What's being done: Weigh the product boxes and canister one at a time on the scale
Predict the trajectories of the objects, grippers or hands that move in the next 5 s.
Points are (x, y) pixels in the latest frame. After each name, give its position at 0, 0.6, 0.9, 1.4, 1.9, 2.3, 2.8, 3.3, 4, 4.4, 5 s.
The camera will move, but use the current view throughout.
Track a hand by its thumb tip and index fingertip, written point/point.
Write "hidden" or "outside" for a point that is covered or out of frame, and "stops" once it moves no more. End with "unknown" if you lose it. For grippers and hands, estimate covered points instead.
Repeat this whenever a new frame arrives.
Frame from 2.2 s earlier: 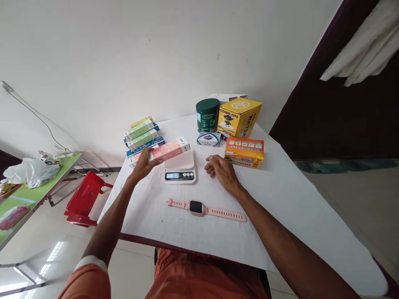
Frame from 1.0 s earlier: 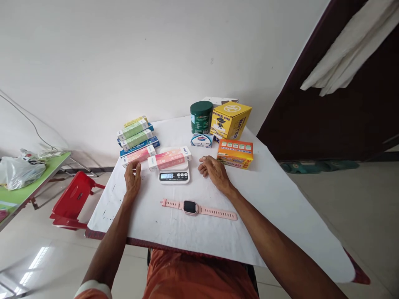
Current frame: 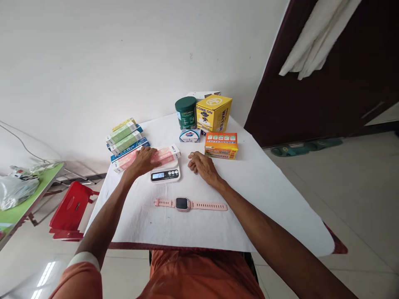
pink toothpaste box: (161, 157) (183, 132) (191, 131) (188, 132) stops
light green toothpaste box: (123, 134) (123, 134) (123, 134) (123, 134) (123, 134) (123, 134) (123, 134) (125, 133) (155, 149) (164, 153) (163, 155)
left hand: (162, 164)/(159, 153) (177, 137)/(178, 128) (183, 135)/(188, 125) (167, 137)/(165, 125) (134, 163)/(125, 155) (136, 167)/(127, 158) (126, 149)/(116, 142) (128, 138)/(119, 134) (152, 157)/(147, 146) (161, 163)/(158, 149) (129, 160)/(123, 152)

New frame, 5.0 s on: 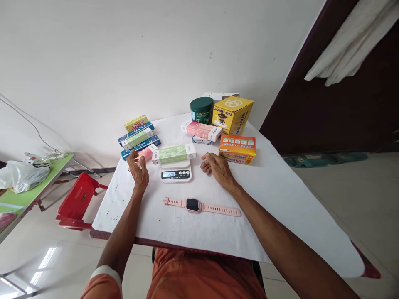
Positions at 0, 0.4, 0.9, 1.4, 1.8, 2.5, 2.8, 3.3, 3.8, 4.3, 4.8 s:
light green toothpaste box: (174, 154) (174, 154) (176, 152) (207, 126) (208, 125) (204, 128) stops
left hand: (141, 156)/(135, 147) (158, 154)/(148, 142) (170, 158)/(170, 148) (194, 130)/(200, 120) (193, 128)/(196, 114) (137, 144)/(130, 138) (139, 148)/(133, 139) (139, 130)/(126, 122) (138, 129)/(125, 125) (144, 164)/(137, 158) (145, 161)/(139, 158)

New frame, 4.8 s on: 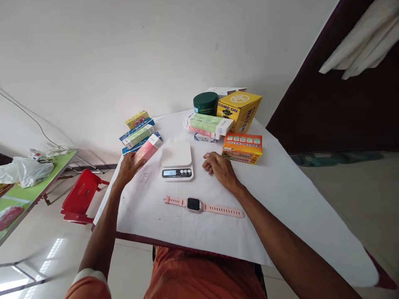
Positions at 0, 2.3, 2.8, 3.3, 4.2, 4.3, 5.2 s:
pink toothpaste box: (146, 150) (189, 138) (221, 121) (211, 116) stops
light green toothpaste box: (138, 136) (138, 136) (138, 136) (138, 136) (141, 135) (140, 135) (145, 141)
left hand: (145, 160)/(140, 157) (180, 139)/(179, 134) (205, 122)/(209, 117) (173, 133)/(172, 120) (136, 147)/(128, 138) (136, 148)/(129, 140) (139, 151)/(135, 145)

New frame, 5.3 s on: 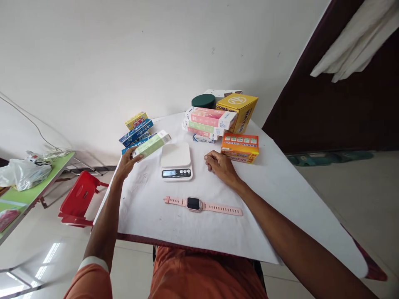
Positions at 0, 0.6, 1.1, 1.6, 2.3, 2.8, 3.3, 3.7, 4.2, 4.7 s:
light green toothpaste box: (151, 145) (168, 153) (173, 155) (173, 155) (175, 152) (242, 135) (253, 133) (244, 137) stops
blue toothpaste box: (136, 132) (136, 132) (136, 132) (136, 132) (136, 132) (136, 132) (136, 132) (139, 130) (137, 132) (157, 138)
left hand: (143, 155)/(140, 149) (157, 161)/(156, 152) (153, 158)/(151, 150) (137, 154)/(142, 155) (171, 160)/(169, 150) (234, 145)/(225, 133) (242, 146)/(235, 137) (145, 136)/(135, 130) (137, 138)/(128, 136) (147, 151)/(141, 143)
right hand: (205, 158)/(206, 163) (205, 158)/(207, 163) (205, 157)/(207, 163) (204, 157)/(207, 163) (206, 157)/(207, 161) (203, 158)/(204, 162) (203, 159)/(199, 155) (203, 162)/(206, 165) stops

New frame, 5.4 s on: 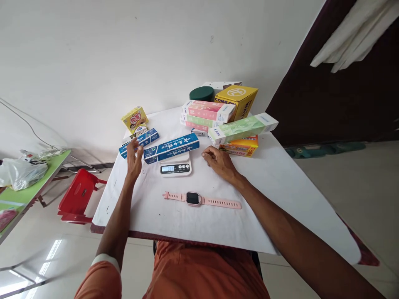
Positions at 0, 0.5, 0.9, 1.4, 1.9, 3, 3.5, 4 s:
blue toothpaste box: (171, 148) (171, 148) (172, 147) (176, 142) (255, 111) (242, 120) stops
left hand: (142, 148)/(138, 139) (139, 152)/(130, 140) (165, 154)/(152, 136) (170, 150)/(163, 141) (238, 125)/(226, 115) (131, 124)/(120, 117) (135, 123)/(127, 119) unknown

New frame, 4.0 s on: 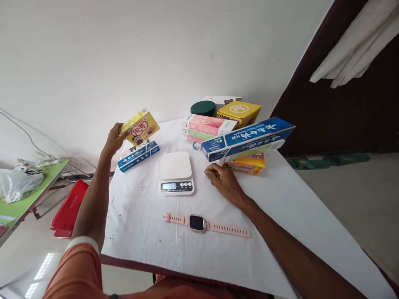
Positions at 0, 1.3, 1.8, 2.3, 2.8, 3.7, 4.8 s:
yellow snack box: hidden (168, 158) (169, 158) (164, 123) (181, 123) stops
small white and yellow soap box: (139, 143) (139, 143) (139, 143) (139, 143) (139, 143) (147, 135) (162, 151)

